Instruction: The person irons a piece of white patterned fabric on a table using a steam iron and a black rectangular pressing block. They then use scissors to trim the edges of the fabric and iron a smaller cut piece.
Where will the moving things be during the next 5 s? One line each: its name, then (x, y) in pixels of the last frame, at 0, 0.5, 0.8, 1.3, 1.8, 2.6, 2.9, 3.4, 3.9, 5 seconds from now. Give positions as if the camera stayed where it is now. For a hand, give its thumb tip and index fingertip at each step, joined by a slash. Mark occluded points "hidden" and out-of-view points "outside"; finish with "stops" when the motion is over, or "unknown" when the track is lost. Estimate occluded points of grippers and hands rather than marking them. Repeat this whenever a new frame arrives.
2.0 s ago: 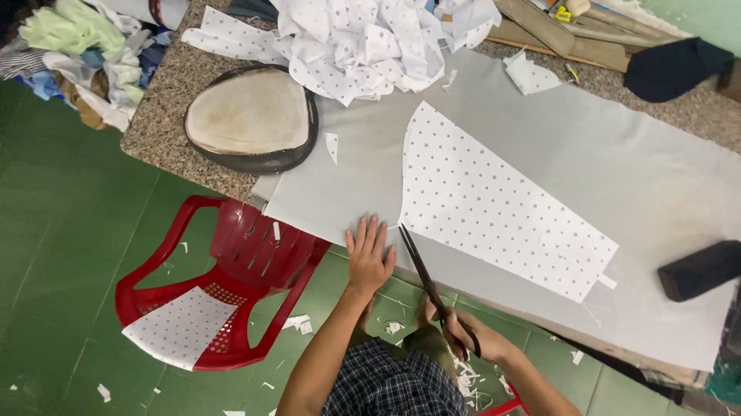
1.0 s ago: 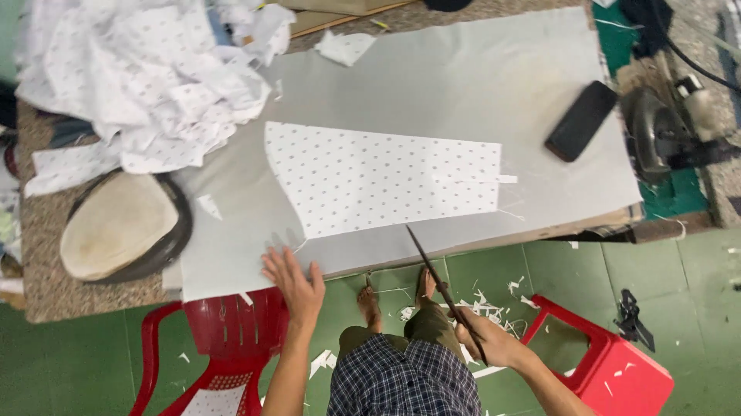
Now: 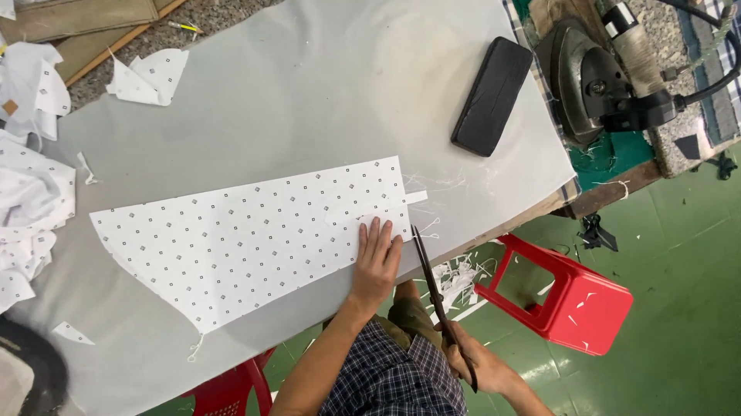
large black tailor scissors: (440, 307) (423, 291) (423, 289) (428, 288) (417, 254) (415, 251) (417, 250) (415, 245) (419, 254) (416, 245)
left hand: (398, 244)/(400, 236) (402, 247)/(400, 240) (400, 245)/(401, 240) (410, 288)/(401, 240) (396, 246)/(401, 241) stops
right hand: (445, 348)/(433, 332) (421, 328)/(413, 315) (420, 324)/(413, 316) (426, 323)/(418, 316) (416, 285)/(410, 289) (412, 280)/(405, 284) (413, 281)/(409, 287) (411, 274)/(406, 280) (421, 283)/(412, 295) (415, 277)/(411, 288)

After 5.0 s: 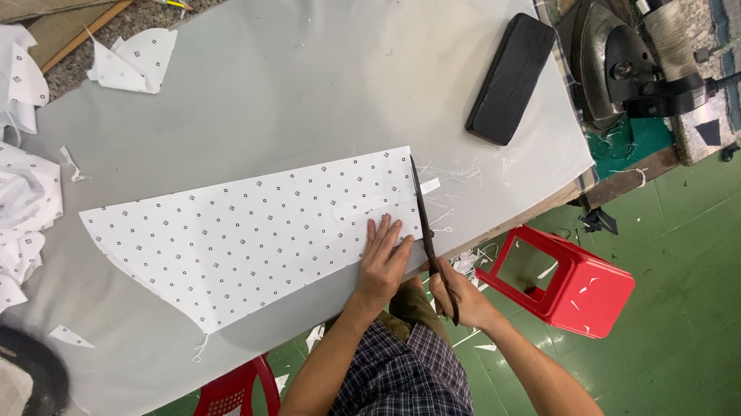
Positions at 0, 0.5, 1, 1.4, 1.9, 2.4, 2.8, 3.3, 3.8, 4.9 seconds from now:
large black tailor scissors: (430, 240) (428, 232) (472, 289) (440, 284) (434, 278) (432, 268) (443, 265) (469, 229) (473, 207) (227, 412)
left hand: (407, 242)/(412, 237) (409, 243)/(414, 238) (412, 242)/(414, 237) (412, 244)/(412, 237) (413, 244)/(413, 237) (412, 243)/(413, 238) (418, 244)/(411, 237) (412, 239)/(406, 235) (401, 231)/(395, 226) (238, 346)/(205, 340)
right hand: (430, 275)/(425, 285) (421, 263)/(420, 273) (468, 326)/(457, 313) (443, 321)/(430, 316) (429, 313)/(429, 317) (430, 305)/(423, 303) (446, 304)/(436, 296) (475, 258)/(486, 266) (474, 234)/(480, 237) (298, 392)/(323, 373)

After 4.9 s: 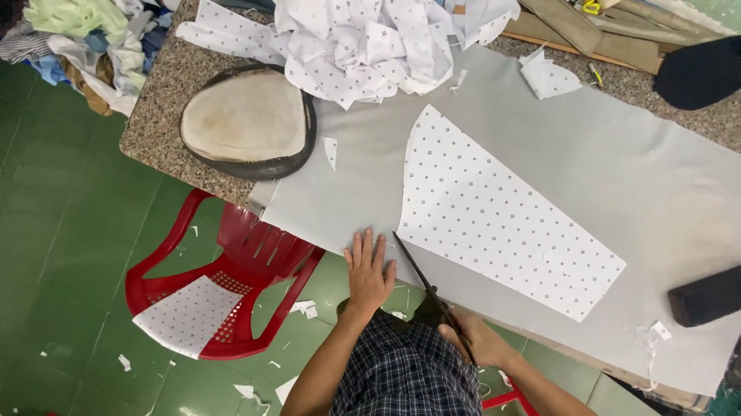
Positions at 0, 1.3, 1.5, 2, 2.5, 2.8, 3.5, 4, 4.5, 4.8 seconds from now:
large black tailor scissors: (434, 295) (558, 118) stops
white patterned sleeve piece: (496, 217) (364, 263) (287, 280) (246, 278) (204, 275) (164, 310) stops
black rectangular pressing block: (709, 297) (709, 297) (709, 297) (709, 297) (709, 297) (709, 297) (709, 297) (623, 216) stops
left hand: (394, 262)/(383, 235) (254, 294)/(255, 295) (176, 324)/(174, 322) (131, 295)/(129, 297) (208, 254)/(190, 238) (305, 255)/(296, 229) (529, 251)/(535, 219) (533, 195)/(544, 169) (281, 175)/(282, 166) (299, 176)/(295, 155)
right hand: (441, 331)/(448, 337) (452, 238)/(445, 233) (370, 275)/(371, 270) (286, 249)/(289, 241) (246, 255)/(243, 238) (335, 235)/(339, 217) (607, 328)/(644, 339) (592, 215)/(627, 216) (502, 143)/(531, 127) (314, 131)/(310, 113)

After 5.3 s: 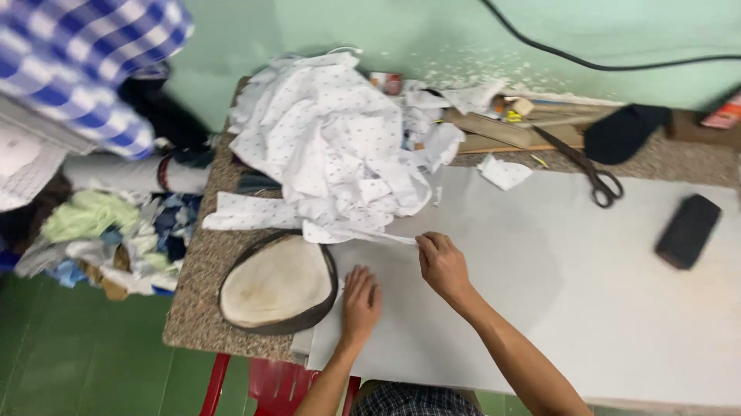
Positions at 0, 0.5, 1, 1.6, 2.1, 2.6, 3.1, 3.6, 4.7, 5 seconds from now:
black rectangular pressing block: (688, 231) (688, 231) (688, 231) (688, 231) (688, 231) (688, 231) (688, 231) (678, 298) (445, 235) (445, 235)
steam iron: outside outside outside outside (577, 306) (575, 297) (581, 303) (581, 303) (584, 305) (603, 323)
small white patterned cuff piece: (376, 236) (533, 330) (513, 289) (514, 294) (464, 312) (478, 315) (478, 315) (478, 315) (478, 315) (472, 316)
left hand: (378, 285)/(375, 276) (533, 309)/(541, 303) (576, 350)/(571, 349) (566, 323)/(544, 280) (503, 340)/(494, 302) (475, 366)/(487, 328) (486, 337)/(478, 323) (587, 335)/(584, 323) (458, 252)/(463, 232) (511, 345)/(496, 302)
right hand: (424, 247)/(418, 240) (567, 343)/(597, 318) outside outside (576, 304)/(579, 283) (637, 330)/(600, 302) (709, 299)/(704, 297) (658, 314)/(703, 294) (574, 305)/(579, 281) (600, 324)/(598, 298)

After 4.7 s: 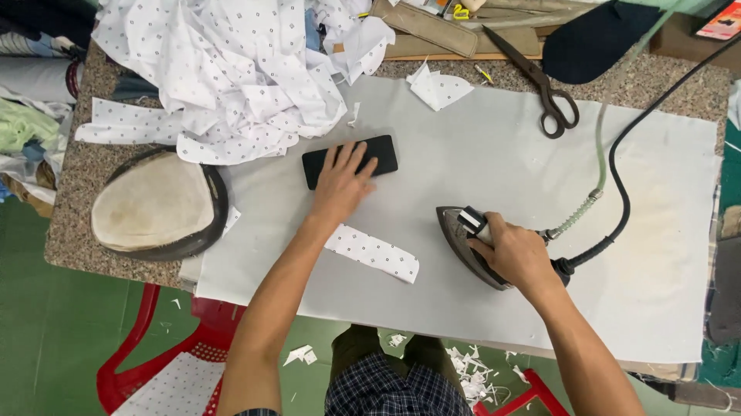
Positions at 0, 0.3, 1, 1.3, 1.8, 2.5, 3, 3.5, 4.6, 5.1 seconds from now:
steam iron: (492, 247) (506, 268) (502, 272) (447, 263) (423, 256) (423, 257) (426, 254) (408, 245) (403, 248) (394, 239)
small white patterned cuff piece: (368, 252) (359, 254) (353, 263) stops
left hand: (368, 183)/(376, 160) (409, 285)/(402, 240) (385, 279)/(394, 269) (384, 279)/(392, 270) (386, 296)/(382, 283) (339, 217)/(328, 188) (383, 284)/(366, 252) (380, 289)/(362, 259) (367, 285)/(351, 252) (366, 284)/(350, 255)
right hand: (476, 247)/(489, 221) (496, 269)/(504, 240) (493, 264)/(507, 243) (436, 261)/(450, 236) (401, 265)/(417, 254) (396, 272)/(403, 241) (408, 267)/(414, 248) (389, 249)/(397, 234) (438, 271)/(409, 243) (365, 247)/(383, 221)

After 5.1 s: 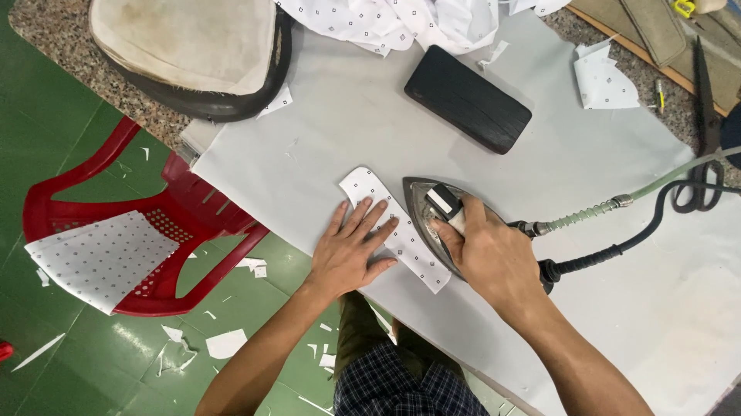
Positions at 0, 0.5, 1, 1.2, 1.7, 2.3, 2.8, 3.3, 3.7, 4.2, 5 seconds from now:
black rectangular pressing block: (468, 99) (468, 99) (468, 99) (468, 99) (468, 99) (468, 99) (468, 99) (468, 99) (468, 99) (475, 108) (267, 200)
steam iron: (465, 231) (455, 227) (447, 214) (442, 211) (436, 206) (433, 203) (450, 218) (449, 214) (437, 207) (444, 206) (428, 201)
left hand: (399, 260)/(399, 219) (397, 246)/(389, 211) (391, 235)/(377, 191) (390, 235)/(377, 189) (390, 234)/(377, 189) (389, 234)/(376, 189) (384, 223)/(365, 186) (382, 206)/(369, 168) (337, 182)/(310, 147) (447, 130)/(487, 102) (286, 221)/(263, 195)
right hand: (436, 226)/(467, 206) (424, 223)/(454, 210) (417, 207)/(451, 197) (412, 204)/(448, 192) (406, 202)/(442, 186) (403, 197)/(440, 187) (425, 220)/(455, 203) (421, 217)/(446, 194) (406, 203)/(435, 190) (406, 209)/(430, 196) (405, 196)/(423, 189)

